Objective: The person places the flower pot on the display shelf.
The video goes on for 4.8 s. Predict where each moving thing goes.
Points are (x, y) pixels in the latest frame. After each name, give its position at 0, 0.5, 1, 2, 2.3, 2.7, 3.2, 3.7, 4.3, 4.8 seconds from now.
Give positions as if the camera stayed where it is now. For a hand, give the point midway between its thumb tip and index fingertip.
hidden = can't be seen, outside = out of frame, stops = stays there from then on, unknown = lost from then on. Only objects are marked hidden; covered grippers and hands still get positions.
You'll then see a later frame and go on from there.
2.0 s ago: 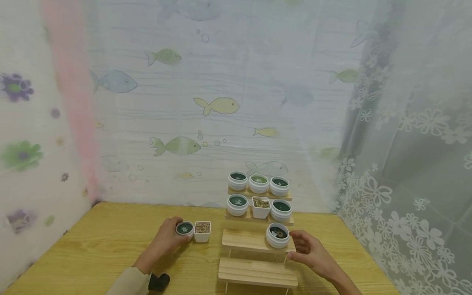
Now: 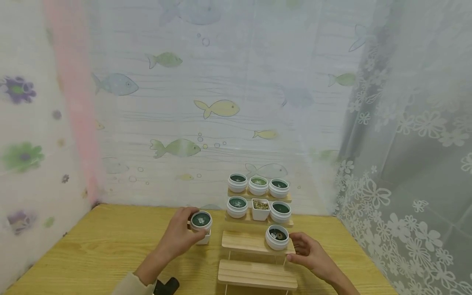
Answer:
round white pot with green inside: (201, 222) (208, 225) (222, 230) (252, 236) stops
left hand: (201, 221) (209, 225) (223, 231) (251, 235) (253, 235) (254, 234) (254, 234) (254, 234) (236, 229) (213, 217)

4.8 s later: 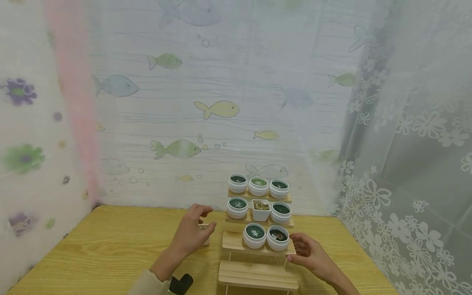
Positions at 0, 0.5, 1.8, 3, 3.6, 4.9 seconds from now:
square white pot with pebbles: (204, 233) (204, 233) (203, 234) (204, 235) (208, 227) (227, 231)
left hand: (213, 217) (208, 223) (205, 231) (205, 232) (209, 226) (226, 228)

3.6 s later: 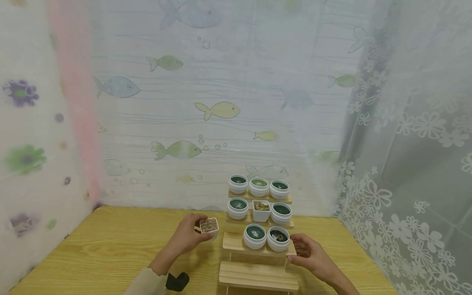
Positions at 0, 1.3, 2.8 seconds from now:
square white pot with pebbles: (209, 228) (228, 231) hidden
left hand: (209, 226) (227, 228) unknown

